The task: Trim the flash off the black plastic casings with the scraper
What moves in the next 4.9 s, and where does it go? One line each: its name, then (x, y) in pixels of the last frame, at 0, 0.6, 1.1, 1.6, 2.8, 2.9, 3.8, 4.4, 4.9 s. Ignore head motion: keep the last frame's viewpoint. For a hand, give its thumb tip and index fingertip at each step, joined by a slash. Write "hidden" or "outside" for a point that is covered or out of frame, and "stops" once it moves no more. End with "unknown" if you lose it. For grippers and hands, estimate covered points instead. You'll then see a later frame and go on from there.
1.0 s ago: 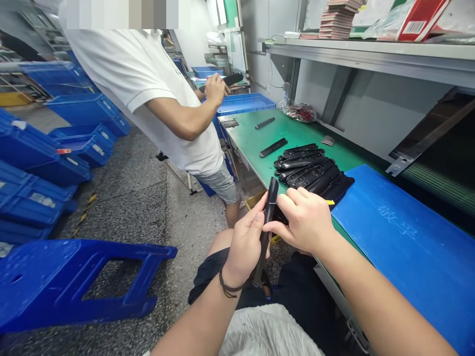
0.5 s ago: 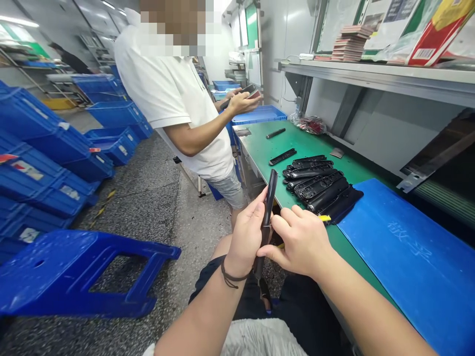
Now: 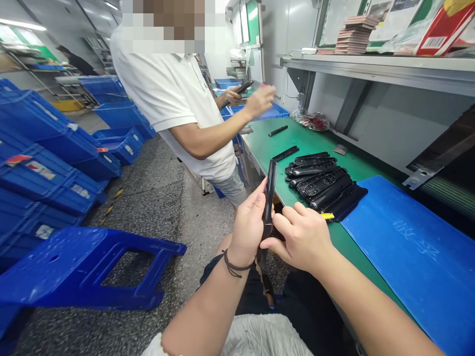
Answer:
long black plastic casing: (269, 206) (256, 201) (241, 195) (259, 209) (272, 231) (275, 229) (280, 242) (270, 232) (262, 214)
yellow-handled scraper knife: (303, 221) (299, 228) (305, 219) (299, 230) (317, 225) (322, 226) (327, 215) (307, 223) (299, 231)
left hand: (266, 191)/(269, 177) (250, 178)/(254, 174) (233, 176)/(236, 184) (250, 194)/(244, 182) (266, 210)/(268, 233) (265, 209)/(272, 233) (277, 216)/(281, 241) (266, 191)/(273, 219) (252, 174)/(260, 204)
right hand: (259, 242)/(280, 230) (255, 247)/(278, 240) (285, 220)/(280, 205) (271, 228)/(274, 229) (266, 247)/(288, 234) (267, 241)/(290, 233) (280, 223)/(302, 226) (262, 245)/(284, 229) (249, 261)/(278, 241)

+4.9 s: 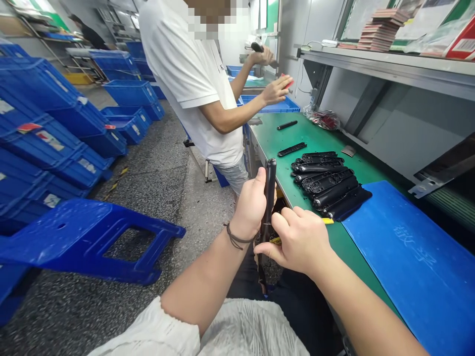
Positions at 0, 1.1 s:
long black plastic casing: (268, 203) (239, 193)
yellow-handled scraper knife: (303, 223) (314, 213)
left hand: (263, 162)/(267, 193) (220, 167)/(230, 178)
right hand: (252, 246)/(280, 231) (294, 208)/(291, 198)

